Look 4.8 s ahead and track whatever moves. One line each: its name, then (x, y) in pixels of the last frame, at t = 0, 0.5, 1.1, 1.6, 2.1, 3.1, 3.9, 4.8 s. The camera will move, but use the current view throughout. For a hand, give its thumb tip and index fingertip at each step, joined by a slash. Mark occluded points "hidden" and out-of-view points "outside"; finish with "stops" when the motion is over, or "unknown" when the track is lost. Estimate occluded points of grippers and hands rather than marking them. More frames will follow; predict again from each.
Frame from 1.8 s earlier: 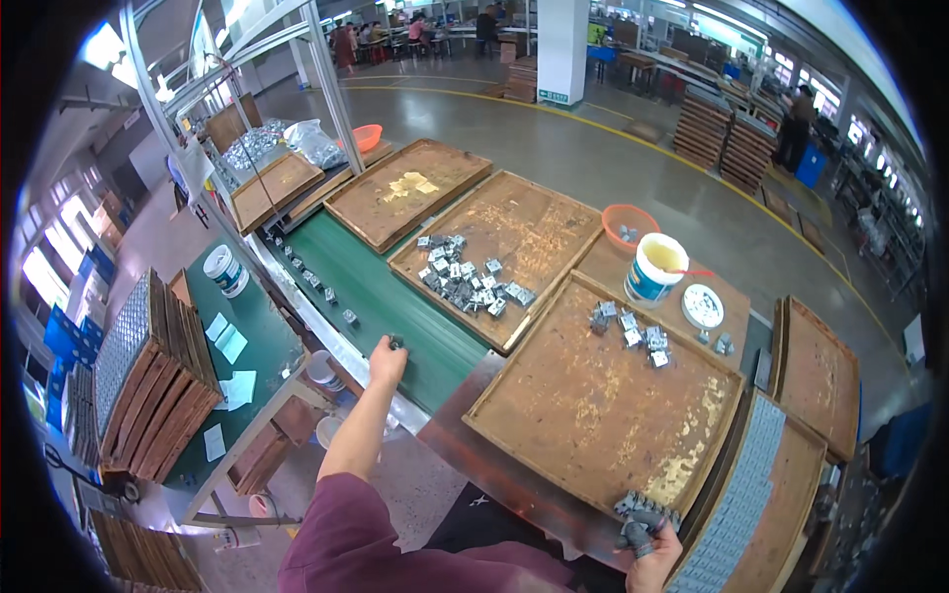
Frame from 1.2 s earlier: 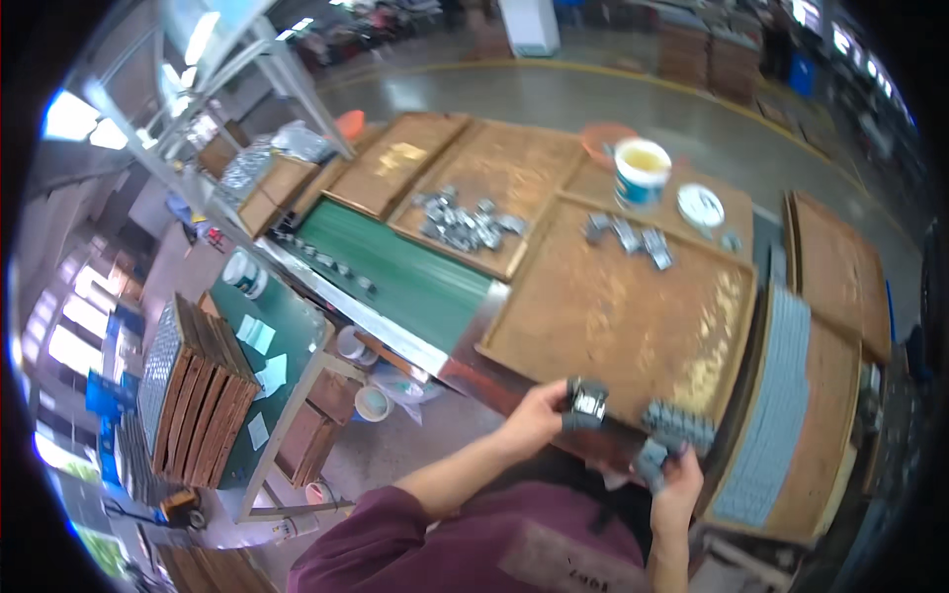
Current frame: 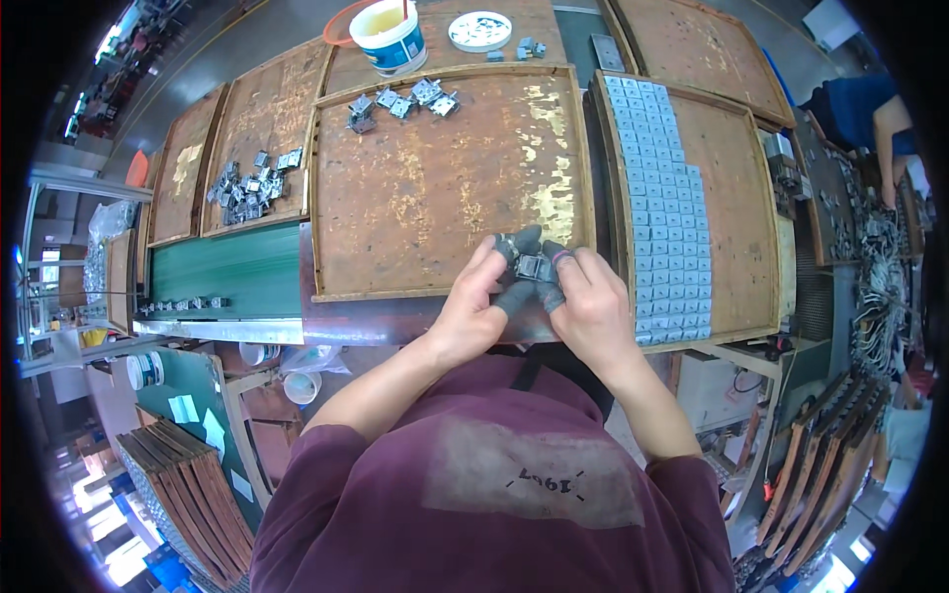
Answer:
small metal switch body: (526, 267) (546, 284) (475, 263) (495, 269) stops
small metal switch body: (360, 123) (360, 123) (360, 123) (360, 123) (367, 167) (443, 261) (508, 266) (475, 266)
flat gray metal cover: hidden hidden (713, 178) (701, 174) (724, 195) (556, 262) (528, 277) hidden
left hand: (523, 296)/(531, 238) (549, 315)/(556, 248) (456, 282)/(472, 254) (407, 178)/(397, 153) (378, 164)/(371, 162) (458, 278)/(460, 230) (526, 295)/(516, 226) (451, 286)/(478, 256)
right hand: (555, 282)/(556, 257) (528, 316)/(548, 298) (704, 170)/(708, 174) (697, 169)/(692, 168) (735, 190)/(729, 179) (548, 275)/(554, 254) (530, 289)/(542, 261) (701, 178)/(697, 178)

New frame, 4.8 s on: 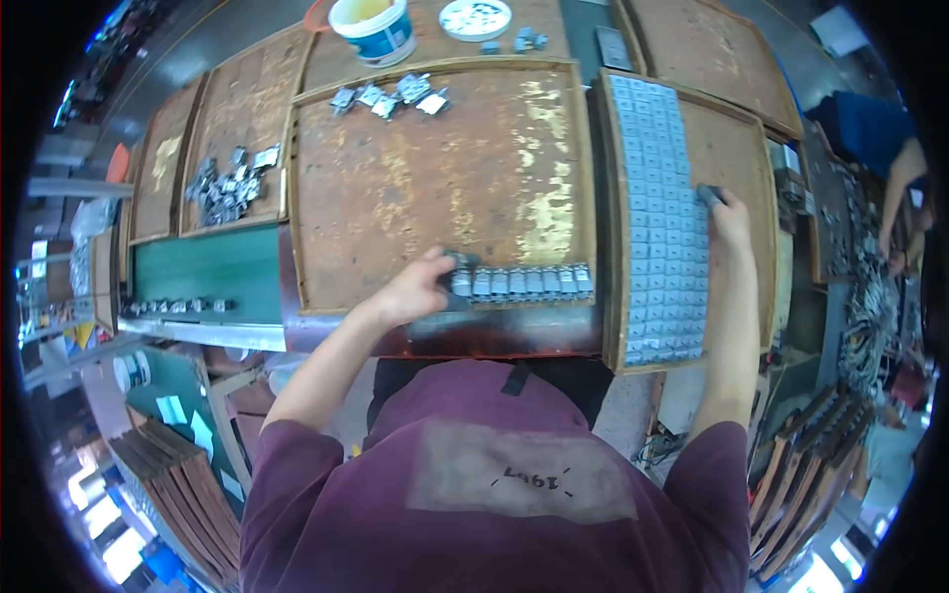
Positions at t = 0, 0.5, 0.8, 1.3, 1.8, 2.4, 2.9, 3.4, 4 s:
small metal switch body: (384, 107) (384, 107) (387, 132) (392, 159) (464, 318) (505, 327) (532, 341) (432, 271) (450, 289)
flat gray metal cover: (704, 194) (732, 198) (703, 224) (605, 243) (510, 319) (523, 334) hidden hidden hidden
left hand: (435, 298)/(464, 266) (378, 147)/(372, 124) (388, 160)/(388, 144) (386, 181)/(391, 155) (463, 333)/(474, 289) (517, 350)/(512, 286) (537, 371)/(550, 307) (428, 284)/(437, 250) (390, 204)/(403, 170)
right hand: (702, 189)/(698, 189) (736, 191)/(731, 182) (712, 217)/(706, 201) (598, 238)/(603, 219) (517, 333)/(528, 300) (516, 341)/(535, 309) (517, 373)/(538, 345) (681, 220)/(683, 214) (702, 208)/(699, 205)

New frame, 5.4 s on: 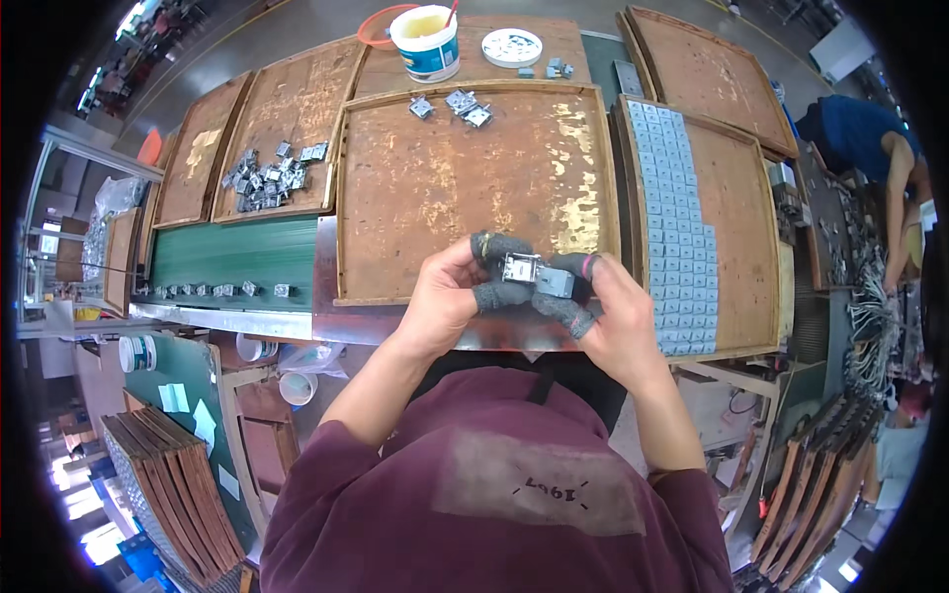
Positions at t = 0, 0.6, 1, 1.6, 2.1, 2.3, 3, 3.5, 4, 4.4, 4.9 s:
small metal switch body: (520, 268) (550, 274) (561, 294) (593, 284) (562, 229) (524, 234) hidden hidden hidden (478, 276) (478, 276)
small metal switch body: hidden hidden hidden hidden (301, 290) (301, 290) (301, 290) (363, 260) (515, 291) (525, 298) (529, 307)
flat gray metal cover: hidden hidden hidden hidden (714, 235) (712, 232) (731, 248) (581, 263) (538, 291) (540, 307) hidden
left hand: (518, 291)/(517, 246) (539, 303)/(542, 256) (551, 327)/(560, 261) (578, 322)/(594, 269) (554, 255)/(552, 203) (517, 258)/(514, 205) (364, 258)/(354, 244) (359, 267)/(361, 242) (513, 315)/(524, 276) (541, 323)/(529, 256) (520, 314)/(524, 274)
right hand: (555, 295)/(568, 264) (574, 300)/(574, 283) (548, 320)/(560, 295) (563, 309)/(583, 297) (713, 228)/(719, 228) (706, 223)/(707, 226) (737, 241)/(733, 229) (574, 271)/(578, 244) (547, 302)/(549, 281) (533, 313)/(557, 280) (575, 306)/(589, 285)

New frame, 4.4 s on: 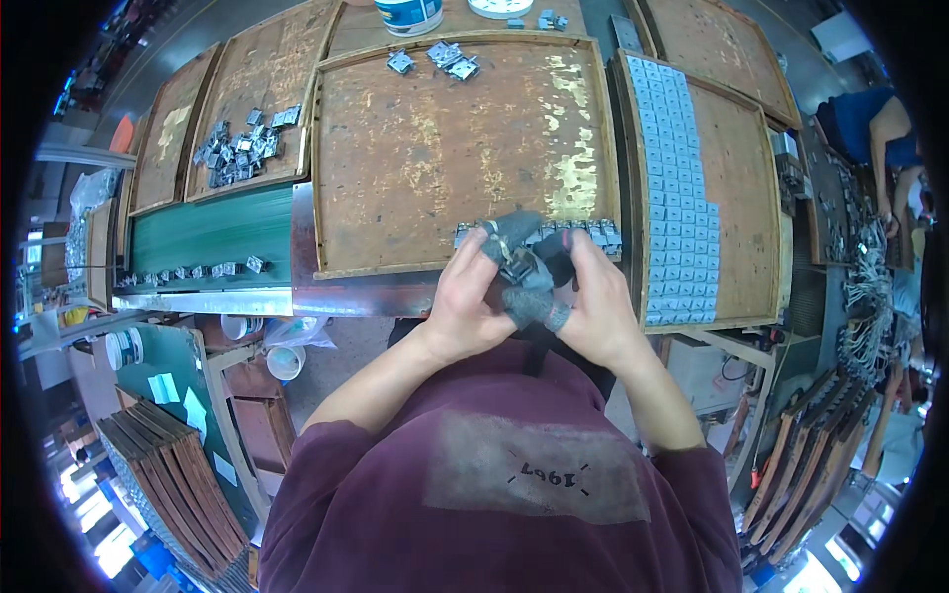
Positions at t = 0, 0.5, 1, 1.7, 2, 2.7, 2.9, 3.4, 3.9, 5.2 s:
small metal switch body: (519, 267) (518, 278) (445, 247) (459, 245) stops
small metal switch body: (400, 62) (400, 62) (400, 62) (402, 70) (405, 121) (498, 210) (518, 248) (548, 258) (536, 270) (441, 242)
flat gray metal cover: hidden hidden (717, 217) (733, 213) (682, 213) (607, 235) (582, 263) hidden hidden hidden
left hand: (536, 292)/(523, 219) (513, 281)/(516, 238) (423, 264)/(449, 238) (405, 92)/(403, 75) (404, 118)/(409, 103) (511, 224)/(517, 200) (519, 269)/(520, 226) (541, 289)/(558, 245) (557, 312)/(553, 236) (412, 257)/(423, 235)
right hand: (527, 282)/(554, 246) (573, 273)/(586, 250) (715, 208)/(715, 206) (741, 210)/(741, 200) (678, 206)/(681, 191) (598, 243)/(604, 217) (571, 278)/(584, 244) (575, 287)/(596, 272) (551, 302)/(562, 283) (726, 207)/(726, 205)

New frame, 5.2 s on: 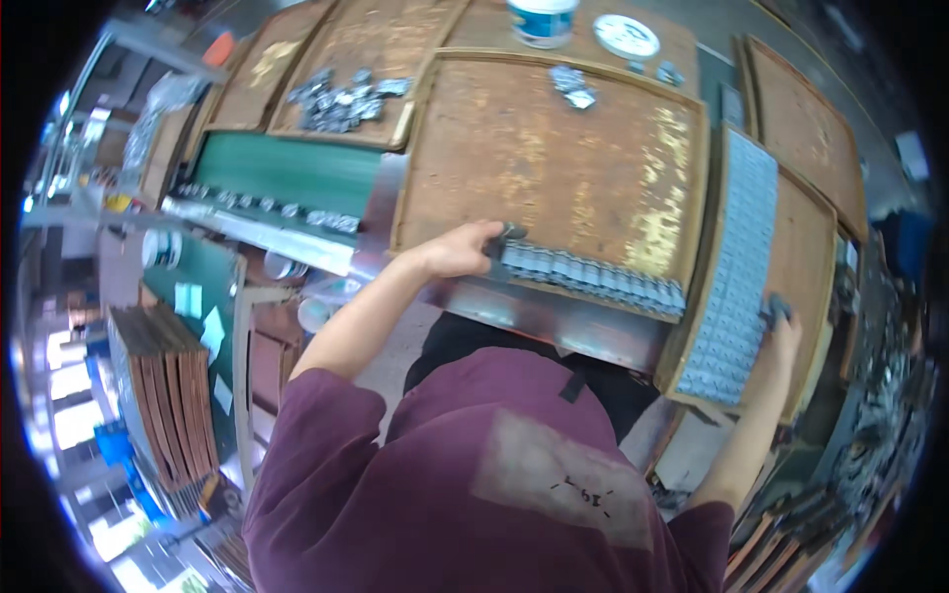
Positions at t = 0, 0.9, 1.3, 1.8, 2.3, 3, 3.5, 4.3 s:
small metal switch body: hidden (488, 252) (563, 307) (580, 306) (596, 301) (617, 328) (475, 230) (495, 252)
flat gray metal cover: (771, 310) (597, 299) (589, 313) (607, 321) (614, 314) hidden hidden hidden
flat gray metal cover: hidden hidden hidden hidden hidden hidden (758, 326) (768, 308)
left hand: (479, 259)/(495, 242) (483, 266)/(487, 225) (554, 321)/(571, 282) (568, 317)/(581, 278) (569, 320)/(598, 286) (610, 359)/(634, 303) (463, 241)/(481, 212) (352, 213)/(344, 201)
right hand: (777, 300)/(777, 297) (590, 310)/(606, 281) (588, 324)/(604, 302) (607, 339)/(622, 321) (619, 335)/(625, 310) (588, 344)/(606, 325) (760, 323)/(765, 321) (774, 312)/(779, 295)

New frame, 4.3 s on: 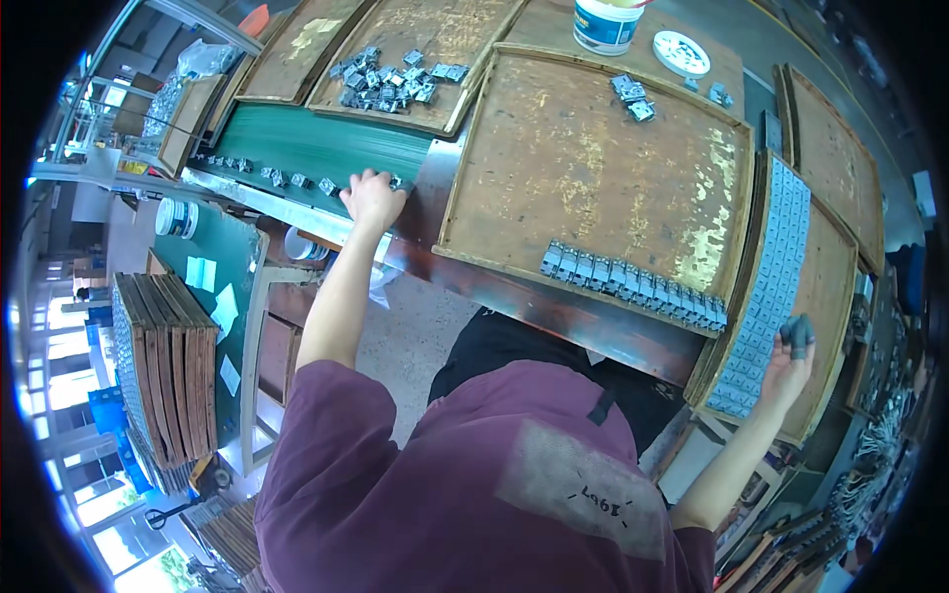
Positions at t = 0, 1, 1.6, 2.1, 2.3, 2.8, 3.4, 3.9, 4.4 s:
small metal switch body: (394, 184) (642, 326) (657, 348) (532, 227) (535, 246) (539, 234) stops
small metal switch body: hidden hidden hidden hidden hidden (389, 220) (439, 208) (500, 196) (639, 323)
flat gray metal cover: (793, 334) (653, 333) hidden hidden hidden hidden hidden hidden hidden
flat gray metal cover: hidden hidden hidden hidden (779, 359) (798, 365) (776, 344) (709, 315) (649, 333)
left hand: (394, 197)/(386, 182) (622, 337)/(646, 298) (639, 372)/(664, 316) (510, 240)/(530, 206) (500, 253)/(537, 230) (476, 264)/(500, 214) (387, 190)/(377, 175) (492, 205)/(496, 175) (617, 331)/(639, 294)
right hand: (799, 338)/(804, 322) (649, 342)/(670, 329) (628, 361)/(648, 334) (785, 354)/(785, 355) (781, 350)/(776, 351) (802, 360)/(807, 358) (779, 344)/(785, 324) (705, 311)/(716, 289) (644, 346)/(670, 327)

